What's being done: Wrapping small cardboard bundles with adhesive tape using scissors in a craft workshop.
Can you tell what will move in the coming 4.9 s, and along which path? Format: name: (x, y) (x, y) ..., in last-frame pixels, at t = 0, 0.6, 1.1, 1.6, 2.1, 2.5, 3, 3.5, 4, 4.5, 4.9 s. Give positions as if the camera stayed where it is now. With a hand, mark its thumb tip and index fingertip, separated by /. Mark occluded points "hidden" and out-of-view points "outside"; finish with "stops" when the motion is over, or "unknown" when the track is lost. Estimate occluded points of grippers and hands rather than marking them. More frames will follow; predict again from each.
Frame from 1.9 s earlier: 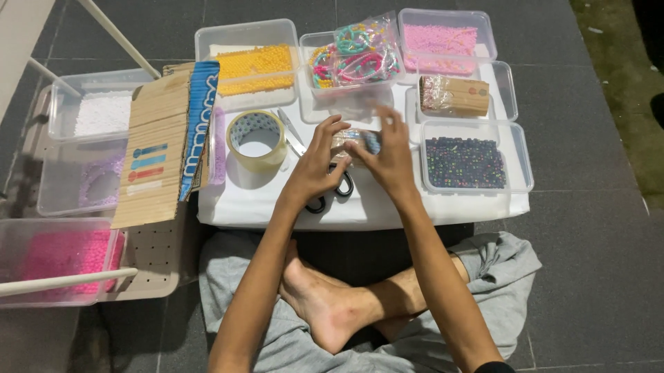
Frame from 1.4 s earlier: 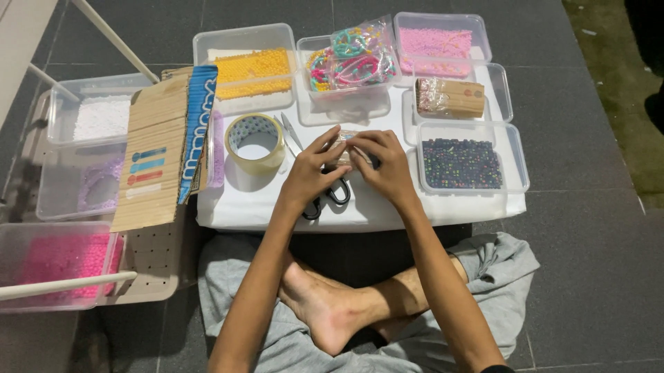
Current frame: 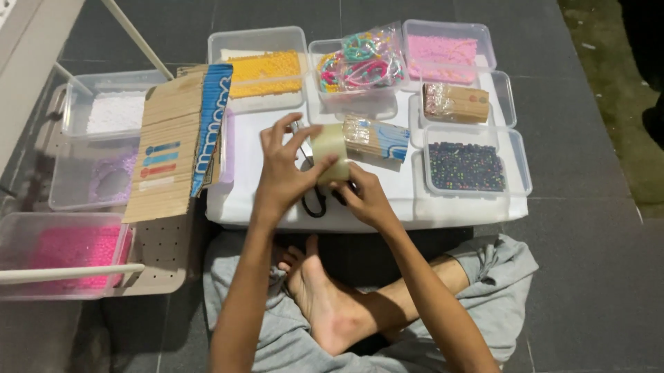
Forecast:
roll of clear adhesive tape: (329, 154) (326, 157) (327, 161) (326, 161) (331, 159) (331, 160) (334, 161) (331, 157) (326, 140) (318, 139) (320, 139)
black-handled scissors: (312, 181) (312, 181) (312, 181) (312, 181) (312, 181) (312, 181) (312, 181) (312, 181) (312, 181) (336, 195) (397, 197)
left hand: (339, 157)/(321, 130) (327, 121)/(326, 126) (327, 123)/(324, 120) (319, 121)/(319, 118) (321, 91)/(332, 90) (330, 129)/(319, 120) (334, 133)/(333, 132) (322, 116)/(327, 95) (329, 106)/(326, 96) (318, 105)/(320, 83) (326, 113)/(325, 91)
right hand: (328, 183)/(332, 183) (329, 186)/(331, 183) (329, 189)/(328, 186) (332, 187)/(330, 185) (334, 186)/(333, 182) (334, 186)/(332, 181) (334, 187)/(333, 182) (336, 186)/(333, 179) (315, 198)/(336, 189) (334, 236)/(348, 192) (390, 258)/(399, 196)

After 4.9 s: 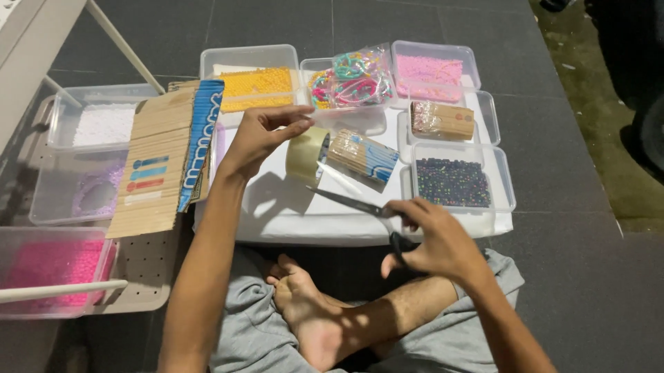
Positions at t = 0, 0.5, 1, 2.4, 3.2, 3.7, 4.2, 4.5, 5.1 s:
roll of clear adhesive tape: (307, 153) (313, 158) (310, 166) (269, 150) (273, 158) stops
black-handled scissors: (378, 213) (402, 171) (374, 160) (321, 186) (344, 183) stops
left hand: (313, 128)/(311, 107) (319, 133)/(319, 121) (320, 138)/(319, 126) (313, 184)/(291, 134) (343, 188)/(326, 158) (347, 186)/(360, 173) (365, 172)/(355, 146) (359, 177)/(352, 152) (343, 175)/(340, 149)
right hand: (376, 270)/(384, 208) (399, 223)/(414, 165) (374, 209)/(381, 152) (319, 206)/(324, 183) (341, 182)/(342, 182) (379, 180)/(381, 183) (373, 170)/(376, 163) (356, 150)/(358, 143) (346, 146)/(347, 139)

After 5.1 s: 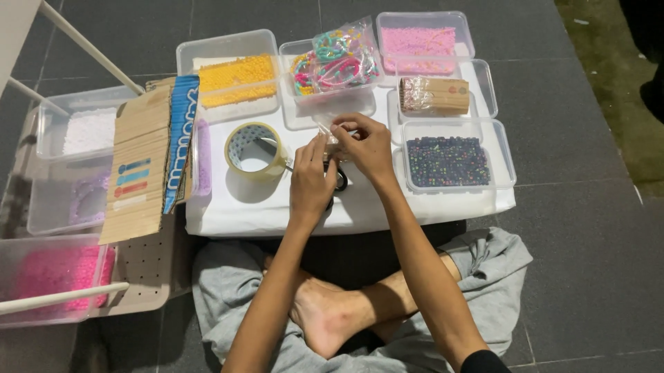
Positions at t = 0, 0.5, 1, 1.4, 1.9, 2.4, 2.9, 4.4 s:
roll of clear adhesive tape: (255, 151) (255, 151) (255, 151) (255, 151) (255, 151) (255, 151) (255, 151) (267, 163)
left hand: (334, 162)/(328, 136) (341, 157)/(321, 126) (338, 149)/(324, 132) (335, 148)/(324, 137) (331, 148)/(323, 144) (339, 152)/(321, 139) (338, 152)/(331, 135) (281, 170)/(252, 158)
right hand: (333, 132)/(334, 124) (338, 142)/(341, 136) (342, 141)/(343, 134) (343, 140)/(345, 134) (345, 139)/(349, 134) (339, 139)/(365, 111) (350, 136)/(345, 128) (285, 190)/(290, 180)

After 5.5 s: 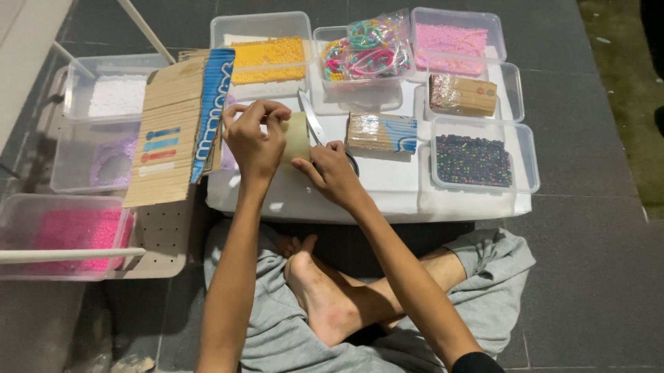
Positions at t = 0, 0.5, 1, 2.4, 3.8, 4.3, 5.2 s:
roll of clear adhesive tape: (290, 140) (297, 136) (294, 138) (293, 138) (293, 143) (293, 133) (308, 142)
black-handled scissors: (320, 138) (320, 138) (320, 138) (320, 138) (325, 150) (337, 152) (388, 155)
left hand: (288, 101)/(287, 118) (295, 107)/(299, 112) (299, 146)/(301, 116) (308, 107)/(302, 80) (307, 109)/(304, 99) (300, 105)/(296, 95) (311, 115)/(316, 102)
right hand: (294, 163)/(306, 169) (294, 159)/(306, 166) (296, 155)/(304, 162) (297, 153)/(308, 162) (328, 176)/(347, 165) (340, 180)/(357, 161) (390, 207)/(408, 151)

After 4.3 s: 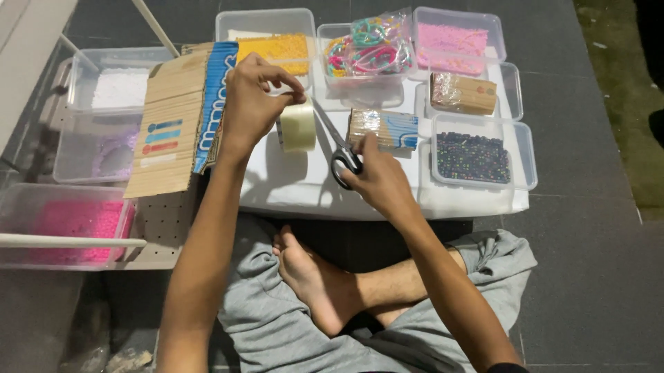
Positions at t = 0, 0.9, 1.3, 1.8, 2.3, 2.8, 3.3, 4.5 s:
roll of clear adhesive tape: (297, 126) (311, 135) (313, 142) (305, 130) (305, 122) (321, 129) (298, 125) (273, 130)
black-handled scissors: (339, 146) (390, 150) (376, 137) (371, 131) (369, 145) (369, 189) (356, 164) (334, 152)
left hand: (304, 98)/(300, 88) (315, 109)/(319, 96) (322, 118)/(323, 105) (302, 74)/(308, 73) (262, 96)/(298, 120) (333, 128)/(319, 132) (328, 134)/(308, 133) (313, 136)/(287, 132)
right hand: (342, 174)/(359, 155) (392, 202)/(410, 147) (375, 187)/(388, 131) (372, 163)/(384, 124) (361, 177)/(384, 148) (358, 215)/(374, 201) (362, 189)/(369, 172) (334, 179)/(355, 156)

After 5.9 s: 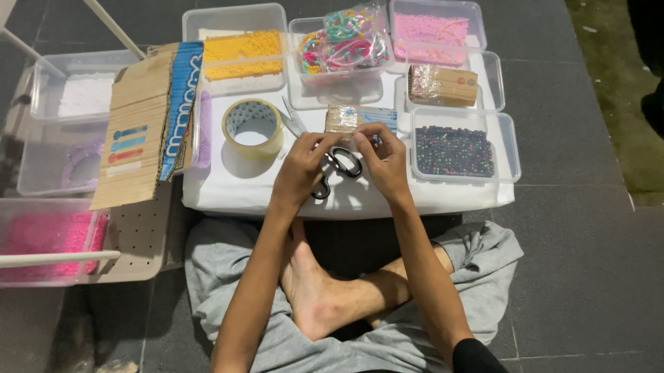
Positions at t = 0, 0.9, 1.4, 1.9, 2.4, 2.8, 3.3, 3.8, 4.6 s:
small cardboard bundle with blue print: (361, 122) (352, 124) (353, 123) (356, 127) (351, 120) stops
left hand: (327, 156)/(343, 135) (334, 148)/(338, 139) (329, 143)/(338, 136) (335, 131)/(327, 129) (331, 127)/(321, 128) (329, 127)/(321, 130) (331, 127)/(323, 130) (329, 139)/(340, 114) (344, 126)/(342, 112)
right hand: (354, 136)/(350, 131) (353, 117)/(353, 112) (350, 122)/(351, 117) (356, 121)/(355, 115) (349, 124)/(345, 120) (349, 120)/(346, 119) (345, 117)/(348, 111) (349, 118)/(349, 109) (352, 118)/(351, 108)

